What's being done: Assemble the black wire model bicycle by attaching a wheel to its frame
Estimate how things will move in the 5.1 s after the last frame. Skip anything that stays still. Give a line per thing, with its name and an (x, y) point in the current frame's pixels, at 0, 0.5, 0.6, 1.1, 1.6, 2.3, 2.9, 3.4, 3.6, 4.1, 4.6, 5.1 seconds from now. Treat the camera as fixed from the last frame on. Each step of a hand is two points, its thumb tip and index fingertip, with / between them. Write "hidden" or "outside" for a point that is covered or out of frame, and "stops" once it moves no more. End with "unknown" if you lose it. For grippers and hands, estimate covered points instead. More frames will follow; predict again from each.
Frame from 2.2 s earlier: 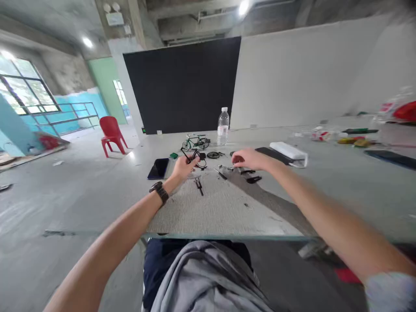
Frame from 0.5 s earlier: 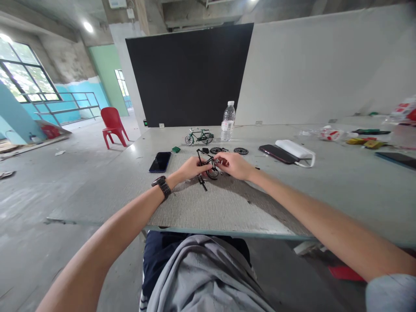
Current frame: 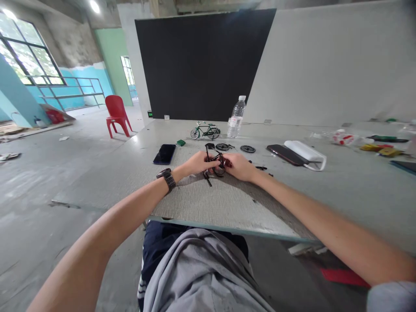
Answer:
black wire model bicycle frame: (216, 160) (216, 160) (216, 160) (216, 160) (215, 160) (219, 162) (220, 164) (220, 166) (220, 166) (221, 165) (202, 142) (205, 143)
left hand: (222, 163)/(216, 169) (222, 163)/(217, 169) (222, 163)/(217, 169) (223, 162)/(218, 168) (222, 163)/(218, 169) (225, 166)/(215, 172) (226, 168)/(213, 172) (227, 171)/(209, 171) (227, 173)/(210, 172) (228, 172)/(211, 174) (210, 140)/(207, 147) (211, 142)/(207, 150)
right hand: (222, 165)/(225, 166) (223, 163)/(224, 166) (223, 163)/(225, 167) (223, 164)/(225, 168) (223, 164)/(225, 168) (222, 167)/(221, 169) (223, 168)/(215, 168) (221, 167)/(214, 169) (222, 167)/(215, 168) (224, 164)/(221, 163) (213, 173)/(206, 166) (214, 169)/(215, 171)

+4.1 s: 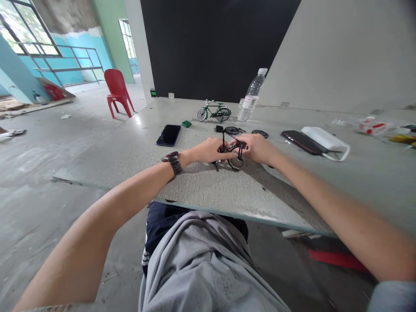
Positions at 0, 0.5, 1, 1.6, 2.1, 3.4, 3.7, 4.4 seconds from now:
black wire model bicycle frame: (231, 150) (213, 122) (216, 123) (217, 126) (230, 143) (238, 133) (242, 130) (234, 132)
left hand: (241, 158)/(221, 158) (223, 120)/(219, 129) (224, 122)/(218, 132) (225, 124)/(220, 134) (238, 144)/(230, 150) (237, 137)/(231, 140) (236, 138)/(229, 141) (229, 133)/(226, 136)
right hand: (234, 148)/(230, 148) (222, 158)/(215, 150) (223, 153)/(224, 156) (228, 149)/(226, 150) (229, 151)/(228, 154) (243, 127)/(243, 133) (249, 122)/(247, 129) (239, 132)/(241, 134)

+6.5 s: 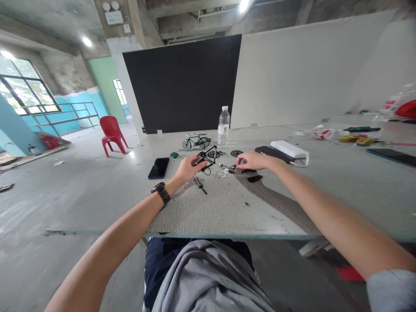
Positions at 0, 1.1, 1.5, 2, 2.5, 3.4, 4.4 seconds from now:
black wire model bicycle frame: (207, 158) (204, 156) (203, 155) (204, 156) (206, 157) (204, 175) (197, 164)
small silver metal part: (226, 170) (222, 167) (216, 162) (215, 163) (214, 163) (210, 167) (205, 168)
left hand: (209, 162)/(204, 167) (207, 159)/(201, 164) (206, 159)/(201, 163) (206, 159)/(201, 163) (208, 161)/(202, 164) (213, 169)/(213, 169) (203, 157)/(202, 158)
right hand: (238, 168)/(239, 167) (223, 172)/(224, 171) (215, 164)/(217, 161) (214, 161)/(215, 164) (213, 159)/(216, 164) (208, 163)/(211, 166) (205, 170)/(208, 168)

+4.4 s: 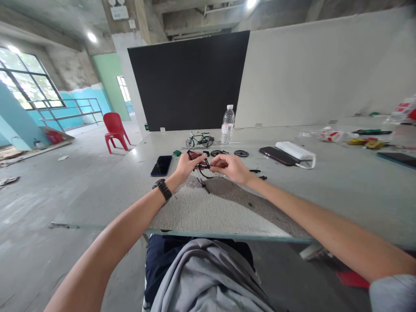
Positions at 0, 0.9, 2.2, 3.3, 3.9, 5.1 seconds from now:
right hand: (209, 169)/(212, 167) (212, 164)/(213, 164) (211, 178)/(212, 166) (207, 177)/(205, 174) (206, 179)/(204, 178) (206, 179)/(211, 181)

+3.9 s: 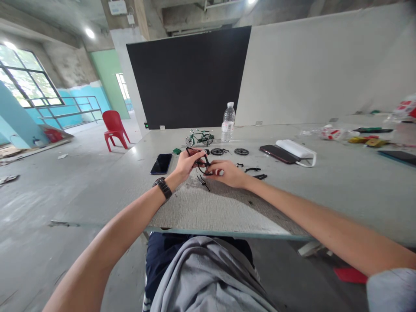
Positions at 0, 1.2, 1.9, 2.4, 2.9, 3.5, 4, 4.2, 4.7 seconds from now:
black wire model bicycle frame: (200, 160) (202, 164) (202, 166) (205, 167) stops
left hand: (206, 151)/(204, 152) (211, 158)/(208, 159) (214, 159)/(209, 161) (218, 162)/(213, 165) (217, 162)/(213, 164) stops
right hand: (206, 177)/(204, 176) (206, 177)/(211, 180) (208, 165)/(216, 172) (215, 154)/(218, 160) (214, 156)/(216, 160) stops

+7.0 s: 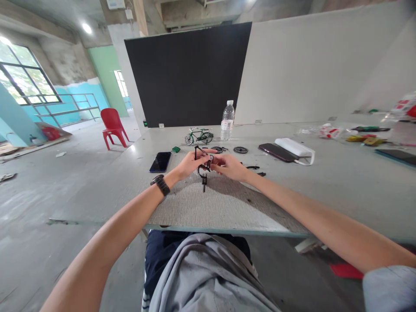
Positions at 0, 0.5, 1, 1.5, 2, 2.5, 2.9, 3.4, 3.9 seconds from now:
black wire model bicycle frame: (203, 161) (202, 161) (197, 158) (190, 153) (189, 150) (189, 149) (189, 149) stops
small silver metal part: (211, 158) (211, 158) (226, 149) (227, 151) hidden hidden hidden hidden hidden
left hand: (211, 157)/(217, 155) (211, 156)/(214, 156) (204, 151)/(208, 151) (194, 147)/(197, 146) (195, 146)/(197, 144) (194, 145)/(197, 144) (195, 146)/(198, 145) stops
right hand: (208, 166)/(213, 170) (208, 166)/(208, 167) (230, 149)/(229, 150) (229, 155)/(225, 150) (215, 149)/(214, 151) (214, 148)/(214, 150) (219, 155)/(220, 156) (221, 155)/(219, 154) (222, 159)/(228, 162)

